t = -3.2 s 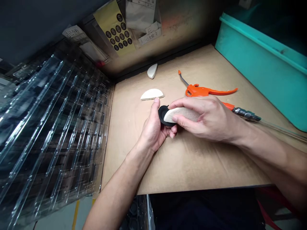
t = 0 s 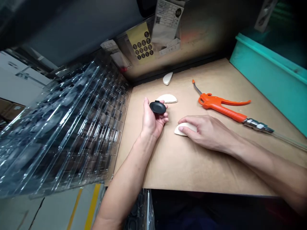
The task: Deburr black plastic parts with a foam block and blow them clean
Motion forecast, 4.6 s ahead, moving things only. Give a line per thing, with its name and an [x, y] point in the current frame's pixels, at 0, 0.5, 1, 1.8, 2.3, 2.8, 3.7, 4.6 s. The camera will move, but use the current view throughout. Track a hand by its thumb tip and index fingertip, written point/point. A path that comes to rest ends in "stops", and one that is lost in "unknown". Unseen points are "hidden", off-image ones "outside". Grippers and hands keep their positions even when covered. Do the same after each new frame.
black oval plastic part: [157, 107] [150, 106] [147, 107] [140, 107] [142, 107] [144, 107] [152, 101] [154, 101]
orange air blow gun: [214, 103] [213, 104] [197, 114] [208, 109] [200, 115] [209, 100] [217, 99] [217, 99]
left hand: [145, 97]/[162, 101] [135, 96]/[153, 100] [136, 99]/[147, 101] [132, 99]/[143, 101] [133, 98]/[144, 100] [135, 100]/[146, 100] [136, 92]/[155, 94] [138, 94]/[157, 97]
right hand: [182, 126]/[180, 125] [204, 111]/[227, 110] [206, 115]/[208, 132] [213, 105]/[200, 122] [208, 115]/[208, 135] [203, 105]/[214, 106] [180, 136]/[183, 125] [183, 134]/[185, 125]

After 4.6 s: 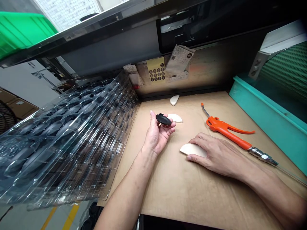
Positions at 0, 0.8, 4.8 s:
white half-moon foam block: [193, 150] [194, 151] [186, 148]
left hand: [151, 111]/[167, 116] [161, 111]/[167, 116] unknown

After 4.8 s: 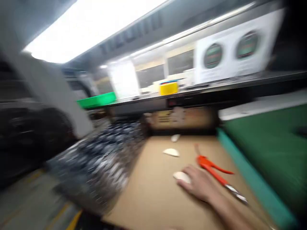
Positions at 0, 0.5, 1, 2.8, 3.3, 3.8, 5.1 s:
black oval plastic part: hidden outside [221, 131] [174, 155] [182, 156] [180, 152] [179, 157]
white half-moon foam block: [182, 178] [185, 181] [188, 185] [193, 161] [196, 157] [193, 159] [194, 161]

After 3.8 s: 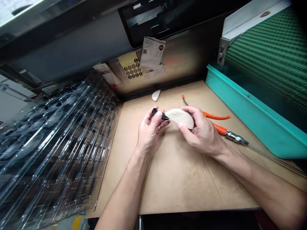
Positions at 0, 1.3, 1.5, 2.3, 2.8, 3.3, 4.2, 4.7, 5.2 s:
black oval plastic part: [161, 115] [160, 121] [160, 123] [163, 124] [163, 125] [160, 125] [164, 127] stops
white half-moon foam block: [180, 118] [181, 120] [180, 121] [181, 122] [180, 124] [175, 131] [179, 123] [178, 126] [179, 129]
left hand: [161, 112]/[158, 108] [150, 114]/[164, 116] [150, 115]/[164, 117] [153, 117]/[163, 119] [155, 119]/[163, 118] [151, 119]/[163, 120] [153, 117]/[169, 122] [153, 115]/[170, 124] [153, 115]/[169, 123]
right hand: [180, 125]/[181, 109] [180, 125]/[177, 111] [179, 126]/[177, 112] [179, 125]/[178, 112] [178, 126]/[176, 114] [176, 132]/[170, 122] [179, 127]/[177, 114] [178, 128]/[173, 119] [178, 130]/[172, 121]

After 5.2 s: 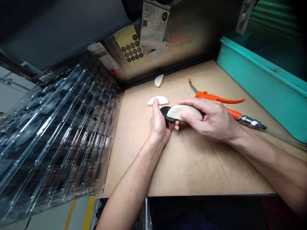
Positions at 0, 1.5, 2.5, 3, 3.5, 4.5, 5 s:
black oval plastic part: [166, 114] [172, 106] [171, 103] [171, 102] [171, 103] stops
white half-moon foam block: [185, 113] [190, 103] [191, 101] [190, 102] [190, 103] [189, 104] [187, 109]
left hand: [156, 99]/[174, 108] [162, 97]/[167, 97] [165, 98]/[167, 92] [165, 99]/[168, 94] [165, 99]/[167, 94] [168, 100]/[169, 96] [166, 100]/[169, 97]
right hand: [184, 114]/[177, 105] [190, 104]/[187, 92] [191, 103]/[190, 90] [190, 105]/[187, 93] [191, 104]/[187, 94] [190, 104]/[185, 100] [188, 106]/[184, 104]

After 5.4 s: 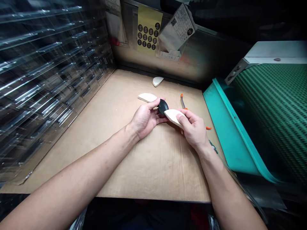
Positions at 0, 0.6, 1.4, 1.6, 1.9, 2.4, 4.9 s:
black oval plastic part: [163, 107] [164, 109] [164, 109] [164, 109] [163, 109] [153, 99] [128, 91]
white half-moon foam block: [176, 118] [174, 119] [182, 113] [180, 114] [175, 118] [165, 130] [165, 132]
orange air blow gun: [193, 120] [193, 120] [193, 120] [193, 120] [193, 120] [193, 120] [189, 115]
left hand: [161, 99]/[166, 100] [161, 101]/[167, 100] [161, 101]/[166, 100] [160, 101]/[166, 101] [160, 101]/[167, 101] [148, 91]/[154, 87] [121, 82]/[127, 78]
right hand: [178, 115]/[173, 112] [176, 115]/[172, 112] [183, 110]/[180, 108] [182, 110]/[179, 109] [176, 114]/[173, 113] [168, 121]/[165, 120] [189, 120]/[188, 120]

